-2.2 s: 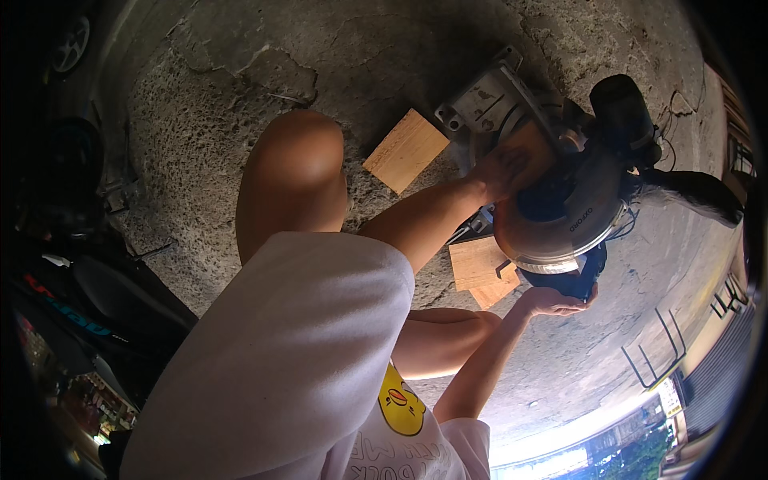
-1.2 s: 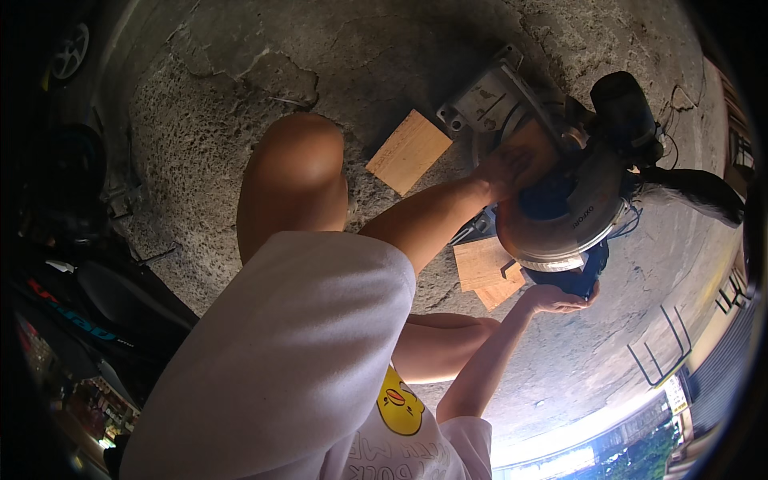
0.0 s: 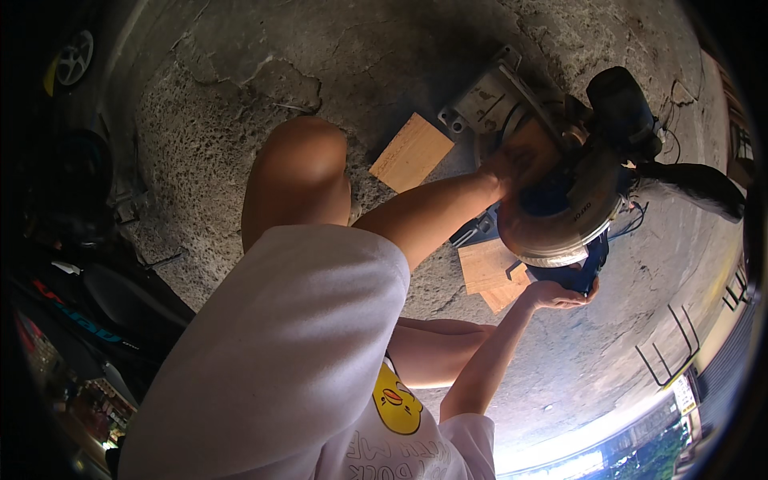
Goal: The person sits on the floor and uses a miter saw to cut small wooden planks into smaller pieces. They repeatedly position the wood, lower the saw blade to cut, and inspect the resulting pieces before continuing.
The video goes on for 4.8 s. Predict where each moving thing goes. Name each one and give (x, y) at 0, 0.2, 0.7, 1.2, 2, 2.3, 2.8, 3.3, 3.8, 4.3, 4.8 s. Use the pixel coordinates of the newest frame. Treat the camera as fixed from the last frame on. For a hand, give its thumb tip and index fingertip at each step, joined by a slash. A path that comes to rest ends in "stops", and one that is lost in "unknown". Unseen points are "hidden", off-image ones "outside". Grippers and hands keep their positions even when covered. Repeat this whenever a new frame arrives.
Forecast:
wooden plank with a small dark knot: (532, 150) (530, 148) (533, 150) (524, 159) (520, 161) (502, 169) (564, 125) (551, 218) (536, 213) (528, 219) (529, 235)
blue and silver miter saw: (570, 199) (569, 198) (569, 202) (621, 190) (636, 169) (642, 166) (667, 219) stops
left hand: (515, 184)/(530, 158) (515, 182)/(529, 157) (520, 179)/(533, 157) (507, 172)/(530, 151) (495, 169)/(485, 165) (471, 151)/(466, 149) outside/(549, 39) (575, 71)/(577, 139) (554, 122)/(562, 132) (553, 153)/(559, 151) (574, 160)/(560, 161)
right hand: (586, 305)/(595, 277) (587, 304)/(594, 275) (587, 304)/(594, 278) (693, 263)/(682, 244) (732, 216)/(728, 218) (721, 226)/(720, 222) (553, 317)/(578, 276) (516, 306)/(553, 309) (528, 305)/(547, 291) (507, 294)/(518, 268) (507, 323)/(520, 285)

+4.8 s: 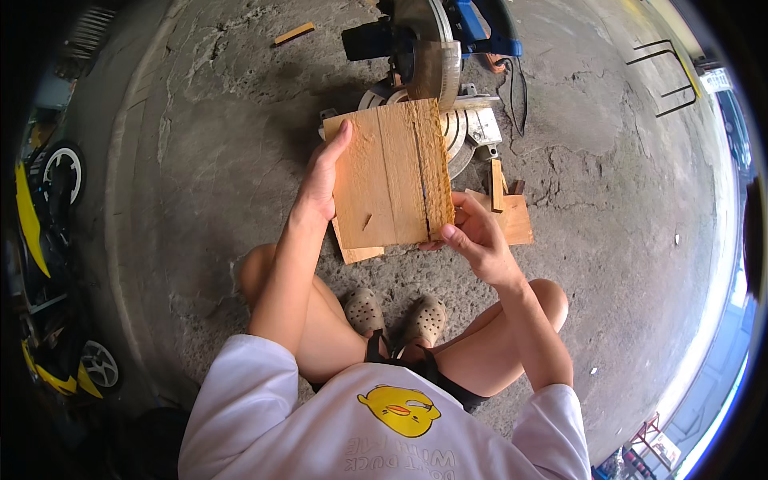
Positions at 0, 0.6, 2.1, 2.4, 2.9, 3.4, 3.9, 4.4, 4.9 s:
wooden plank with a small dark knot: (389, 175) (365, 157) (294, 149) (315, 147) (364, 161) (402, 185) (411, 171) (402, 161) (408, 156)
blue and silver miter saw: (430, 48) (430, 48) (430, 48) (430, 48) (430, 48) (430, 48) (430, 48) (430, 48) (448, 55)
left hand: (344, 124)/(367, 128) (281, 141)/(318, 114) (191, 200)/(223, 136) (222, 169)/(258, 126) (281, 139)/(321, 121) (348, 141)/(376, 142) (394, 185)/(391, 191) (407, 185)/(378, 175) (427, 192)/(389, 157)
right hand: (446, 224)/(433, 200) (446, 207)/(435, 192) (413, 182)/(399, 192) (465, 327)/(466, 296) (565, 290)/(568, 267) (504, 234)/(508, 213) (436, 186)/(433, 185) (530, 21)/(534, 25) outside

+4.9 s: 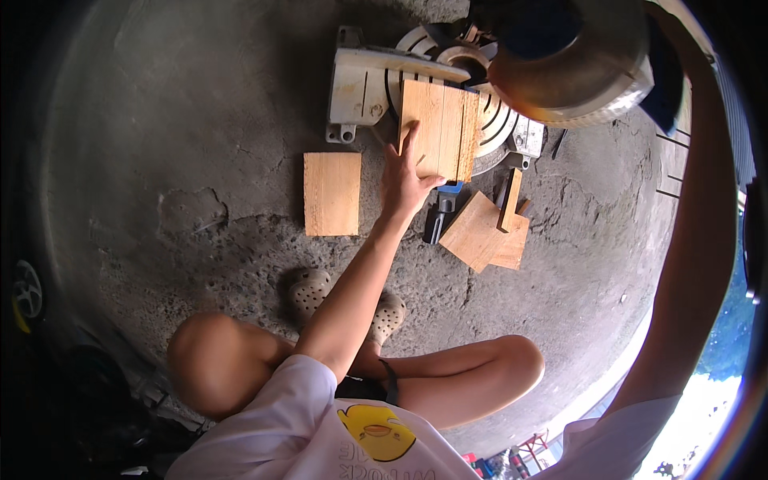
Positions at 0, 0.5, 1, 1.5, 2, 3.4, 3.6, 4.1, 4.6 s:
wooden plank with a small dark knot: (438, 130) (444, 121) (441, 121) (442, 121) (439, 120) (440, 119) stops
blue and silver miter saw: (564, 50) (563, 77) (539, 108) (534, 120) (533, 124) (532, 129) (532, 127) (535, 139) (536, 133)
left hand: (440, 180)/(416, 122) (444, 174)/(422, 112) (446, 174)/(422, 114) (447, 175)/(422, 116) (447, 176)/(422, 115) (444, 175)/(427, 110) (442, 173)/(427, 107) (443, 173)/(441, 107) (432, 145)/(445, 106)
right hand: (640, 7)/(633, 5) (656, 45)/(658, 44) (645, 115)/(652, 109) (630, 141)/(640, 137) (620, 157)/(637, 148) (624, 160)/(632, 152) (623, 159)/(633, 150) (624, 160)/(635, 158) (625, 157)/(637, 156)

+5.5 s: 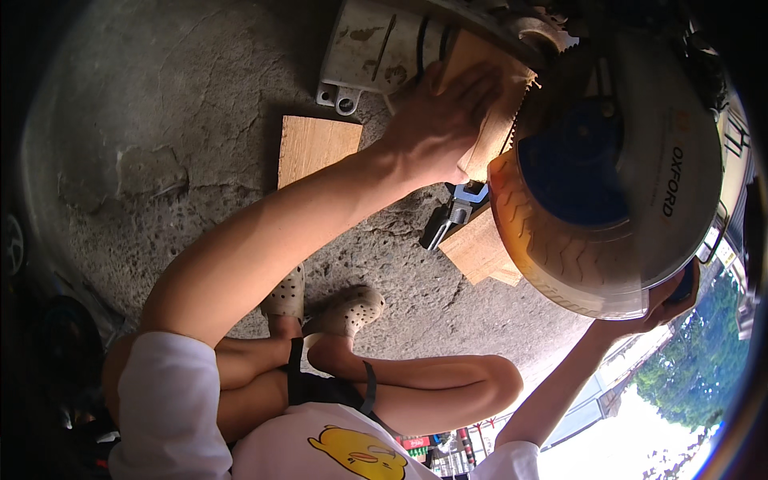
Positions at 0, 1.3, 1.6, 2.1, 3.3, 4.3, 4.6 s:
wooden plank with a small dark knot: (486, 102) (484, 99) (487, 99) (486, 95) (485, 85) stops
blue and silver miter saw: (604, 174) (647, 240) (640, 216) (635, 200) (613, 192) (607, 180) (606, 187)
right hand: (685, 271)/(694, 255) (708, 305)/(701, 249) (698, 302)/(692, 247) (688, 296)/(683, 244) (679, 303)/(676, 247) (664, 300)/(665, 248) (662, 305)/(662, 249)

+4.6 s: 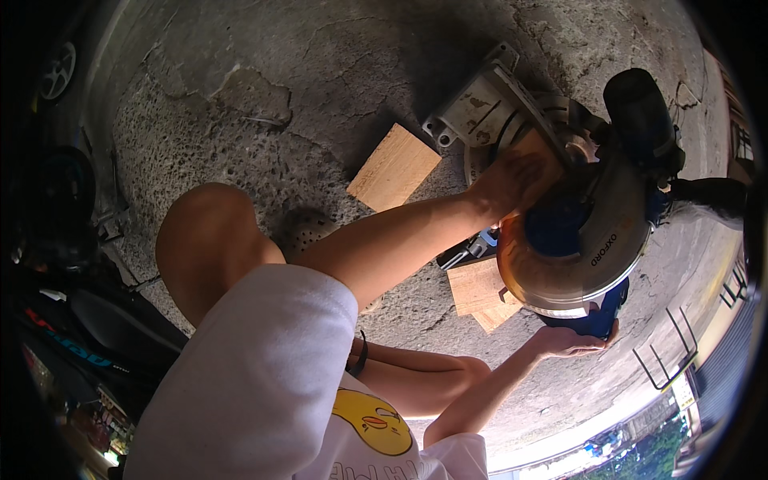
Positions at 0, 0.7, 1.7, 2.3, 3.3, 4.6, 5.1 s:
wooden plank with a small dark knot: (532, 166) (531, 166) (510, 170) (450, 200) (464, 153) (585, 312) (545, 328)
blue and silver miter saw: (578, 232) (574, 229) (650, 233) (671, 204) (668, 213) stops
narrow wooden offcut strip: hidden hidden (532, 193) (532, 193) (524, 215) (510, 261) (510, 261)
right hand: (606, 353)/(616, 318) (597, 347)/(608, 316) (707, 258)/(711, 251) (732, 221)/(736, 219) (509, 249)/(513, 250) (420, 403)/(502, 450) (413, 429)/(444, 443)

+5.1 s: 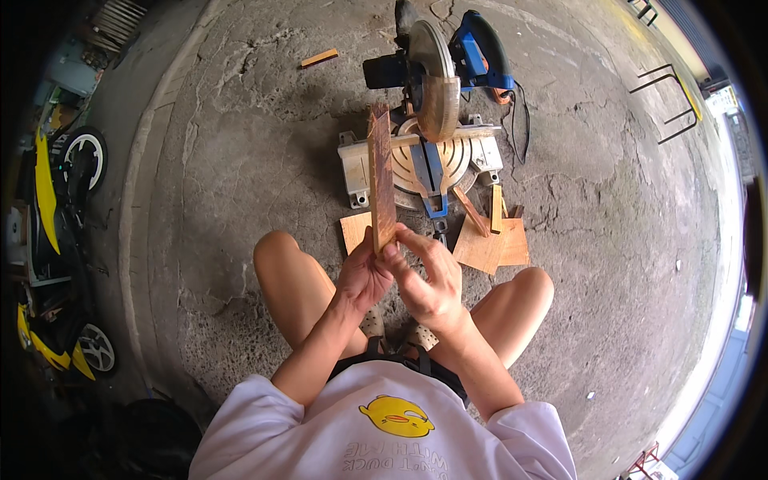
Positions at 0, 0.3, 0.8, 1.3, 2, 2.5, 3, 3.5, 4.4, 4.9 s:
wooden plank with a small dark knot: (382, 180) (391, 194) (406, 196) (377, 242) (368, 250) (368, 247) (361, 247) (358, 243) (402, 196) (415, 184)
blue and silver miter saw: (434, 79) (434, 79) (434, 79) (434, 79) (434, 79) (434, 79) (434, 79) (434, 79) (454, 92) (466, 93)
left hand: (367, 230)/(390, 225) (380, 246)/(401, 232) (393, 215)/(395, 217) (373, 266)/(374, 264) (366, 281)/(352, 271) (362, 278)/(353, 273) (355, 280)/(348, 276) (355, 261)/(340, 257) (384, 189)/(398, 190) (433, 222)/(414, 172)
right hand: (393, 269)/(391, 246) (398, 272)/(412, 254) (493, 22)/(515, 17) (510, 122)/(507, 130) (384, 283)/(392, 262) (390, 272)/(395, 265) (390, 270)/(392, 269) (383, 271)/(387, 260) (484, 12)/(498, 12) (473, 15)/(473, 21)

